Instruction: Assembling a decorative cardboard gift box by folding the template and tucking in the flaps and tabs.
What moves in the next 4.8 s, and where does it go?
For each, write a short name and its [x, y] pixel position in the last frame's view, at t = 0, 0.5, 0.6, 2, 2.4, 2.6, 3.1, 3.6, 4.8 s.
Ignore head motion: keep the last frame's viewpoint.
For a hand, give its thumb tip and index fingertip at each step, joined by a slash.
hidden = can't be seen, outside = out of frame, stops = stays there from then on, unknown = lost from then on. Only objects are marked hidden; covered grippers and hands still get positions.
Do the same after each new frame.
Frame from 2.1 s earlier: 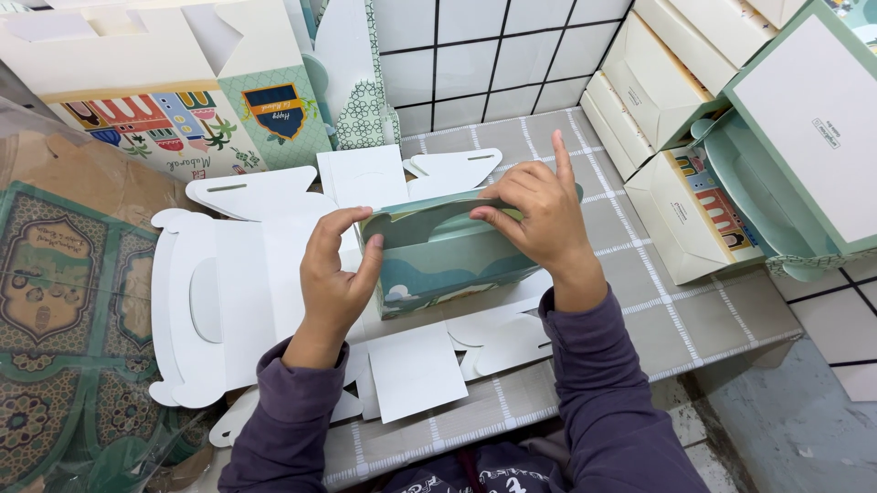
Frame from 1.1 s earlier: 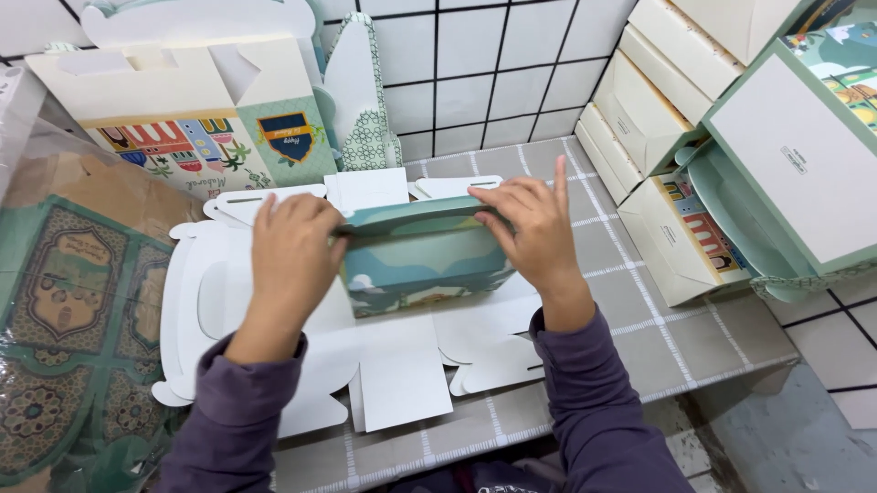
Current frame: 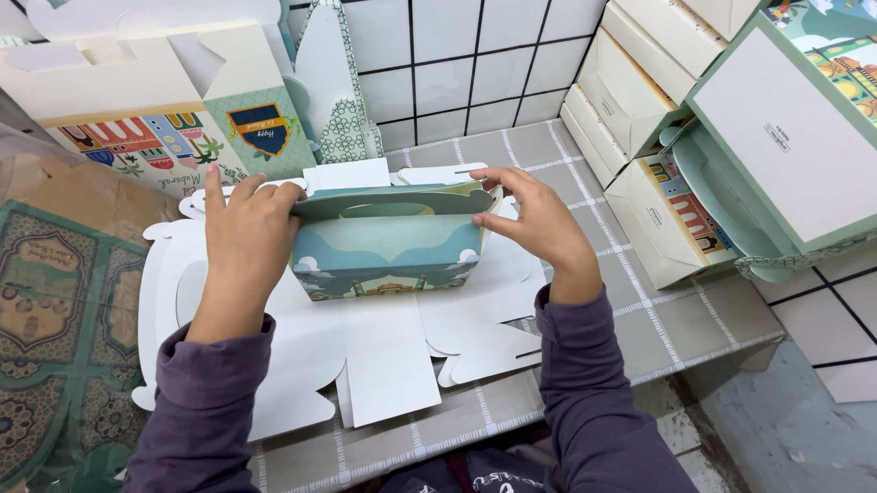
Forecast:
teal cardboard gift box with handle: [389, 242] [365, 236] [365, 236] [392, 233] [391, 232] [390, 232] [392, 230] [395, 227] [405, 190]
left hand: [291, 221]/[295, 201] [265, 203]/[266, 170] [261, 199]/[268, 164] [333, 203]/[359, 177] [322, 193]/[337, 169] [313, 193]/[316, 169] [306, 192]/[310, 184] [305, 185]/[312, 180] [325, 139]/[324, 120]
right hand: [476, 220]/[473, 173] [448, 241]/[468, 198] [442, 236]/[448, 187] [471, 187]/[478, 189] [473, 187]/[480, 189] [473, 184]/[478, 186] [475, 173]/[478, 175] [475, 167]/[473, 166] [493, 123]/[485, 130]

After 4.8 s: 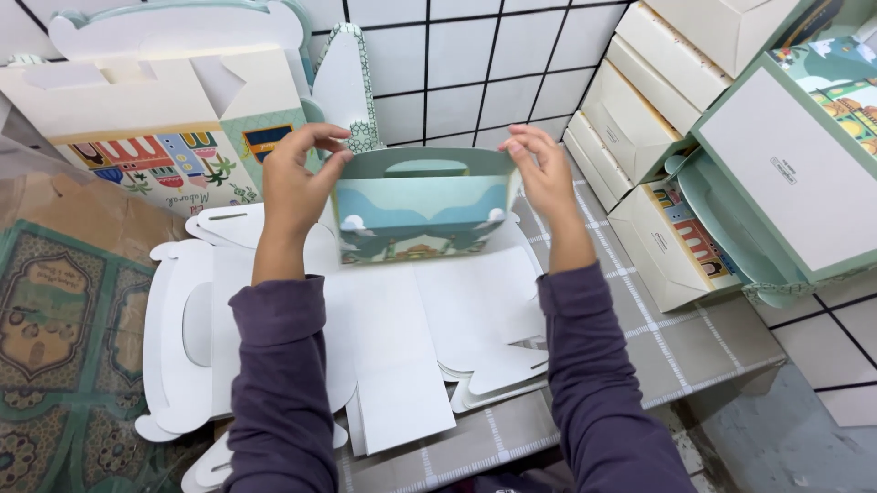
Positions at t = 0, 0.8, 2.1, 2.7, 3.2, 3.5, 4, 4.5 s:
teal cardboard gift box with handle: [423, 205] [395, 206] [420, 188] stops
left hand: [346, 154]/[347, 136] [325, 162]/[325, 158] [365, 212]/[340, 181] [336, 188]/[339, 181] [340, 187]/[343, 183] [340, 189]/[343, 190] [357, 196]/[358, 194] [355, 194]/[357, 192]
right hand: [512, 141]/[502, 147] [430, 137]/[433, 130] [351, 181]/[354, 180] [351, 174]/[350, 175] [341, 199]/[341, 158] [338, 195]/[340, 161] [363, 172]/[374, 184] [374, 171]/[384, 182]

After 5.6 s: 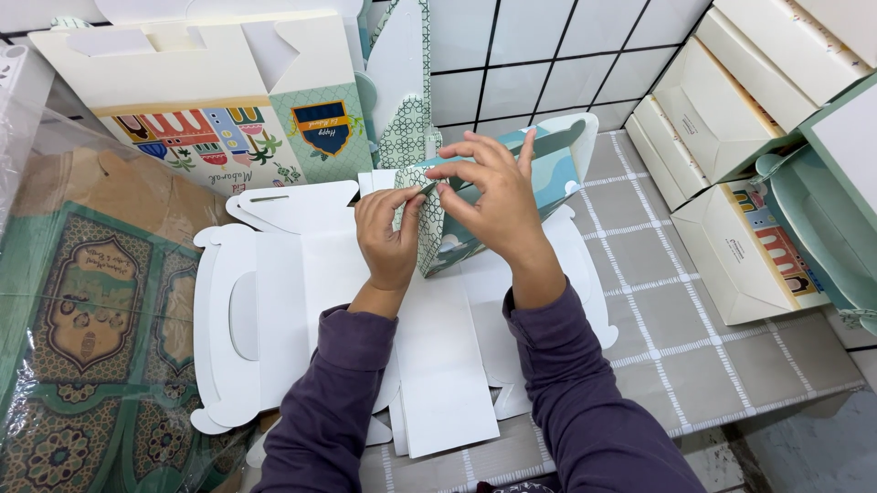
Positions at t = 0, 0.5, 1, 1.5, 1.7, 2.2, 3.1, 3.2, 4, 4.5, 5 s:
teal cardboard gift box with handle: [496, 192] [495, 194] [489, 193] [420, 191] [407, 190] [379, 209] [367, 217] stops
left hand: [418, 193]/[418, 190] [464, 239]/[398, 161] [447, 243]/[375, 140] [358, 214]/[307, 131] [339, 204]/[292, 130] [345, 199]/[304, 154] [403, 194]/[413, 174] stops
right hand: [437, 188]/[429, 180] [431, 174]/[431, 176] [450, 165]/[439, 146] [520, 184]/[544, 120] [511, 178]/[527, 121] [481, 201]/[485, 143] [468, 206]/[470, 146] [473, 207]/[474, 150] [469, 211]/[472, 157] [465, 206]/[470, 150] [458, 205]/[460, 157]

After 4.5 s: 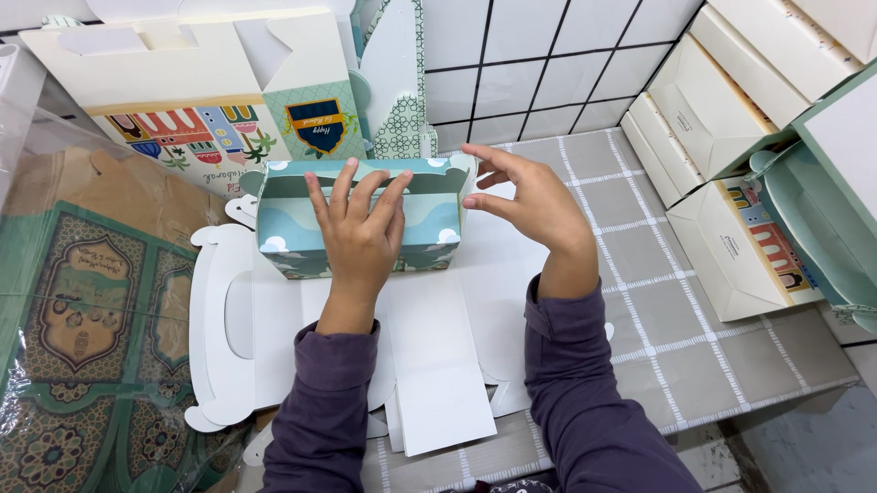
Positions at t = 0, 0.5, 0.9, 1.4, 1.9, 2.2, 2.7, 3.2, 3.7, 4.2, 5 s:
teal cardboard gift box with handle: [360, 218] [356, 217] [355, 217] [334, 220] [331, 223] [330, 224] [330, 222] [330, 225] [329, 213] stops
left hand: [394, 194]/[410, 177] [397, 198]/[406, 177] [391, 199]/[394, 178] [433, 222]/[418, 184] [434, 229]/[426, 212] [434, 226]/[423, 219] [411, 216]/[422, 200] [411, 222]/[418, 216] [420, 240]/[411, 230] [414, 231]/[401, 220] [418, 233]/[407, 224]
right hand: [459, 205]/[464, 149] [452, 204]/[453, 156] [465, 181]/[456, 176] [440, 190]/[434, 192] [437, 205]/[432, 209] [435, 209]/[433, 214] [432, 198]/[430, 202] [434, 211]/[430, 215] [431, 200]/[423, 200] [423, 201]/[416, 194] [423, 203]/[421, 206]

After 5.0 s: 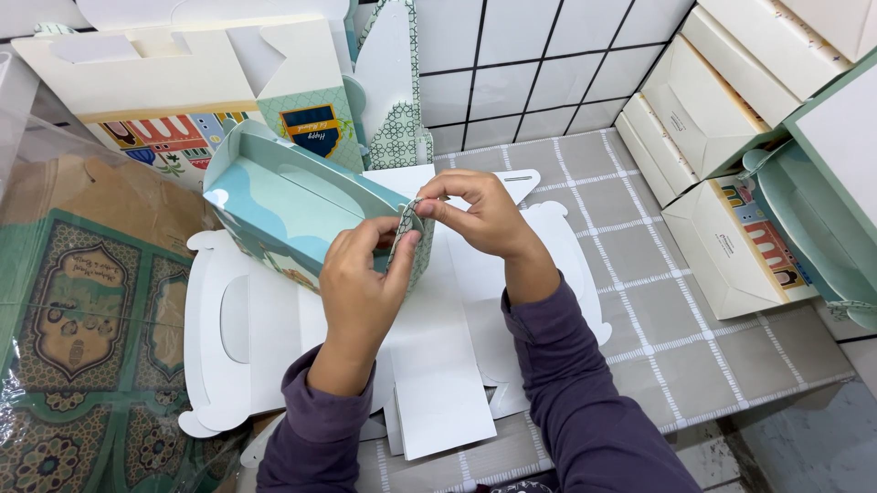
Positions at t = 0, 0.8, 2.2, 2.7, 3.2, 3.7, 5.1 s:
teal cardboard gift box with handle: [317, 212] [324, 209] [337, 221] stops
left hand: [412, 235]/[401, 225] [362, 223]/[348, 226] [378, 231]/[388, 231] [380, 235]/[386, 235] [376, 238]/[386, 237] [383, 252]/[378, 230] [353, 227]/[373, 196]
right hand: [416, 205]/[414, 208] [399, 210]/[397, 199] [392, 221]/[389, 222] [385, 219]/[385, 218] [387, 222]/[388, 224] [398, 212]/[390, 216] [394, 222]/[385, 222]

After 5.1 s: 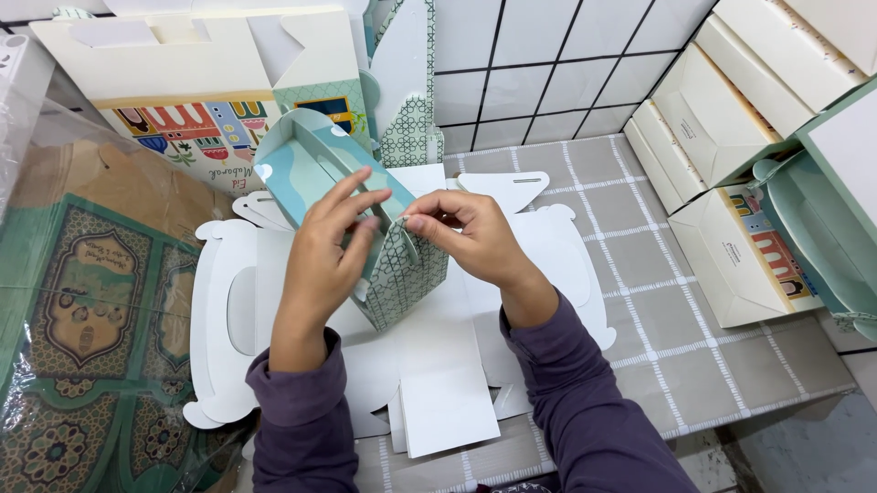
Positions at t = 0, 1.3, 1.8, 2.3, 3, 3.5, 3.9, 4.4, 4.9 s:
teal cardboard gift box with handle: [351, 215] [353, 215] [351, 218] [352, 218] [353, 231] [355, 234] [357, 234] [356, 229] [346, 269]
left hand: [368, 220]/[389, 191] [384, 239]/[380, 240] [394, 239]/[393, 206] [385, 237]/[379, 188] [370, 239]/[380, 240] [379, 243]/[388, 246] [385, 244]/[395, 243] [378, 237]/[386, 236] [386, 232]/[394, 229]
right hand: [410, 217]/[400, 217] [417, 217]/[411, 203] [409, 225]/[401, 224] [404, 214]/[396, 214] [400, 243]/[394, 249] [404, 250]/[402, 260] [405, 251]/[404, 260] [408, 246]/[403, 244] [440, 220]/[439, 211]

